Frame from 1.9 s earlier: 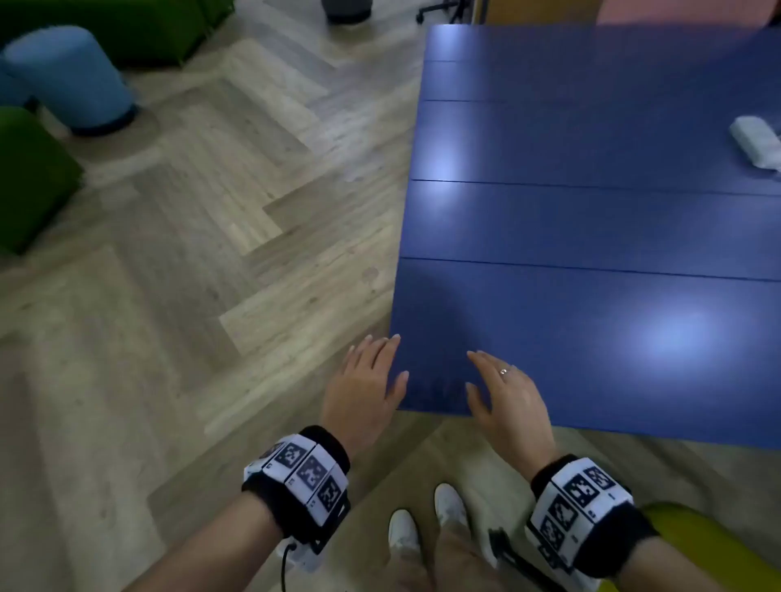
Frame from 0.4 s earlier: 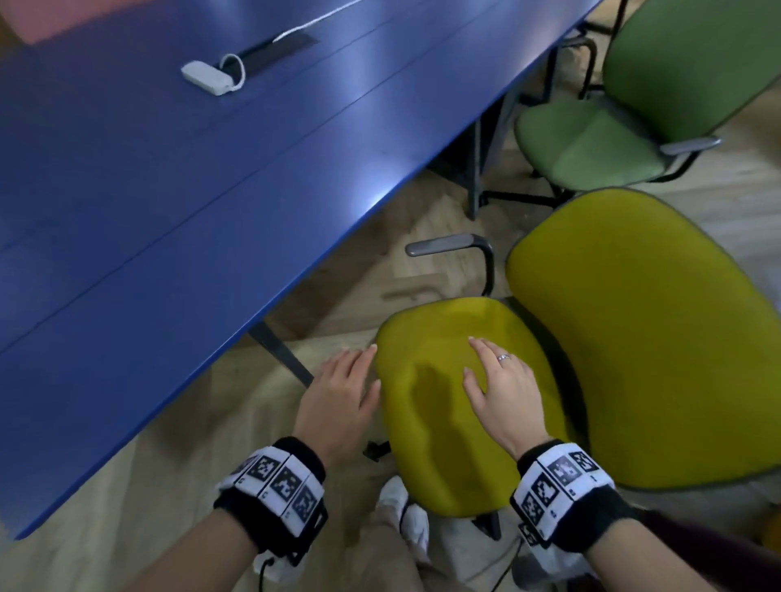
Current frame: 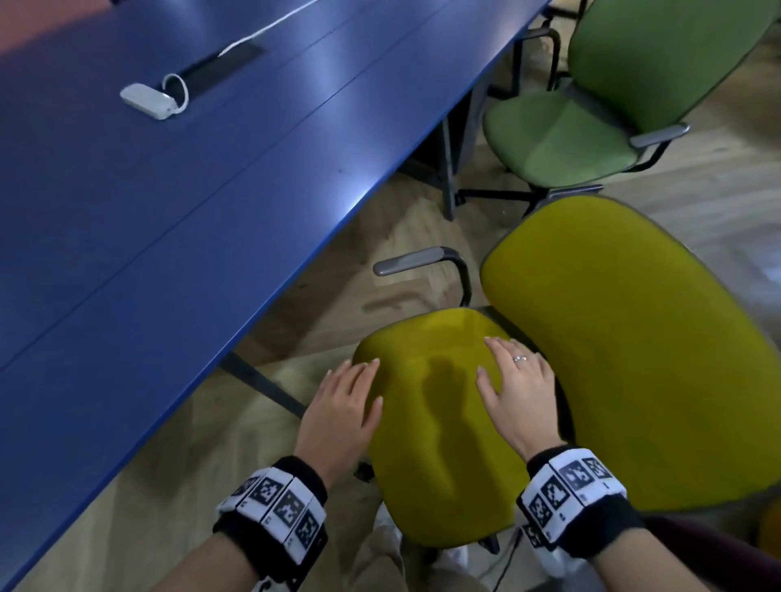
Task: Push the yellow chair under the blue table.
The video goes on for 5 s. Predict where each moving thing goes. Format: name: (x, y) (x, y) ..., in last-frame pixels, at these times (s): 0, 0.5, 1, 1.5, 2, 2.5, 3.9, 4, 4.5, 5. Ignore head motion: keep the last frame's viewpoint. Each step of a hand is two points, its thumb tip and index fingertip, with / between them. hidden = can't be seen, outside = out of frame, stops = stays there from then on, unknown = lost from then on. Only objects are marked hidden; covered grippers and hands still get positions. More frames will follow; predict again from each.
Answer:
yellow office chair: (564, 366) (564, 366) (567, 372) (565, 375) (556, 383) (537, 373) (472, 316) (470, 309) (458, 273) (431, 256)
left hand: (382, 397)/(376, 371) (511, 392)/(497, 359) (579, 392)/(561, 351) (545, 390)/(531, 346) (502, 357)/(499, 318) (582, 494)/(602, 443) (517, 372)/(534, 311) (509, 356)/(520, 294) (477, 280)/(479, 217) (455, 233)/(446, 199)
right hand: (480, 367)/(487, 344) (628, 367)/(649, 331) (738, 369)/outside (726, 371)/(757, 377) (712, 397)/(749, 402) (661, 419)/(695, 438) (598, 305)/(542, 276) (589, 289)/(536, 267) (535, 223)/(510, 234) (516, 226)/(480, 209)

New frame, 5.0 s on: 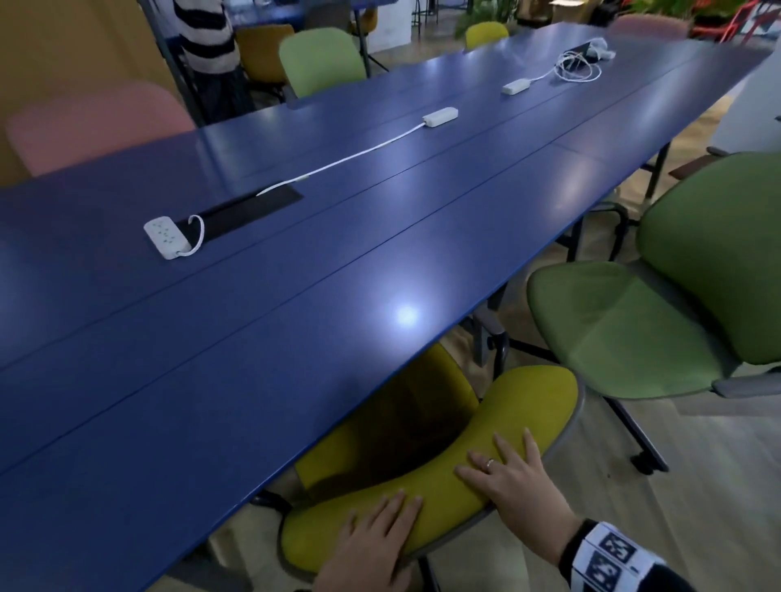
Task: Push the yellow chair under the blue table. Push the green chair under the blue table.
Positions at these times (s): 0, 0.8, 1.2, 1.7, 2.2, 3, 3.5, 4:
yellow office chair: (427, 461) (401, 421) (385, 429) (388, 425) (402, 375) stops
left hand: (423, 556)/(426, 483) (398, 447)/(396, 397) (396, 452)/(387, 398) (399, 514)/(387, 430) (547, 395)/(536, 380) (772, 378)/(754, 359) outside outside
right hand: (524, 544)/(476, 494) (444, 399)/(414, 385) (463, 442)/(429, 411) (467, 430)/(442, 391) (631, 448)/(628, 383) outside outside outside

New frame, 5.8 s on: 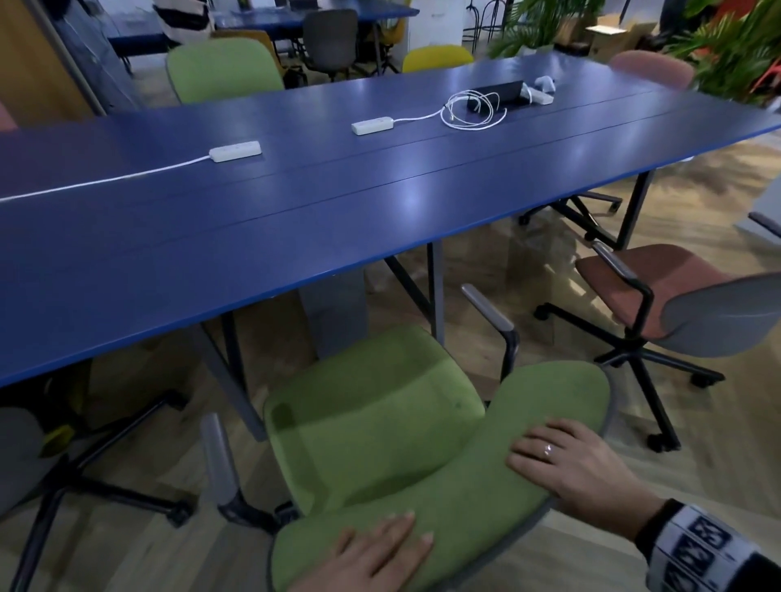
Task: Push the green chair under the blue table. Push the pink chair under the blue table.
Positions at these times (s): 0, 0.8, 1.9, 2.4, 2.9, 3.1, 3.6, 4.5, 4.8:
green office chair: (427, 464) (421, 419) hidden (404, 338) stops
pink office chair: (683, 299) (683, 299) (683, 299) (683, 299) (683, 299) (683, 299) (683, 299) (719, 309) (715, 304)
left hand: outside/(449, 529) (371, 463)/(394, 432) unknown
right hand: (531, 483)/(510, 462) (503, 408)/(482, 386) unknown

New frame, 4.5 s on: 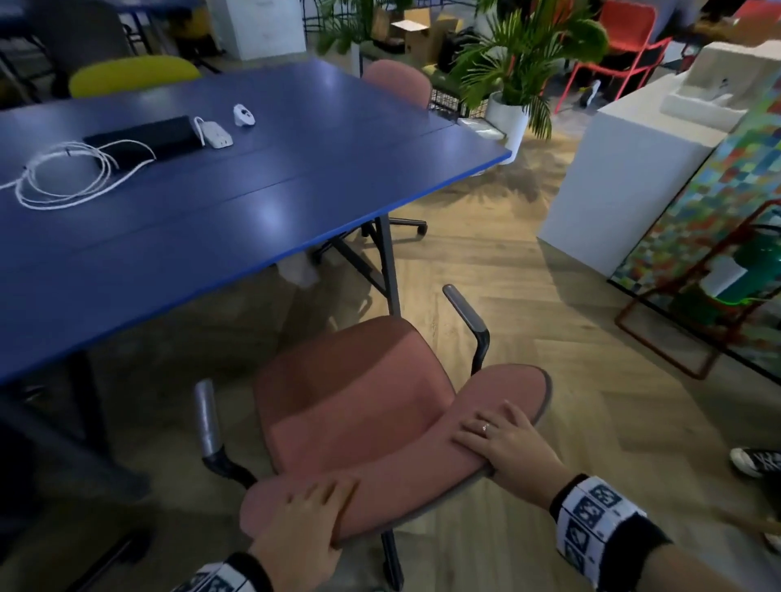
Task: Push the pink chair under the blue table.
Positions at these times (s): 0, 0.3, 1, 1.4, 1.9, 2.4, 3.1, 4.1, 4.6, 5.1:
pink office chair: (384, 439) (385, 429) (334, 374) (297, 345) (279, 319) (266, 303) (260, 290) (255, 250) (283, 227) (283, 227)
left hand: (347, 538)/(364, 464) (362, 534)/(360, 470) (305, 433)/(310, 388) (246, 378)/(257, 341) (211, 331)/(226, 299) (199, 332)/(214, 298) (201, 330)/(212, 298) (212, 318)/(214, 308) unknown
right hand: (493, 494)/(461, 452) (498, 458)/(466, 428) (407, 350)/(393, 349) (351, 315)/(338, 312) (329, 296)/(303, 275) (302, 269)/(287, 262) (308, 285)/(287, 268) (320, 273)/(314, 250) (359, 306)/(363, 279) (403, 350)/(415, 333)

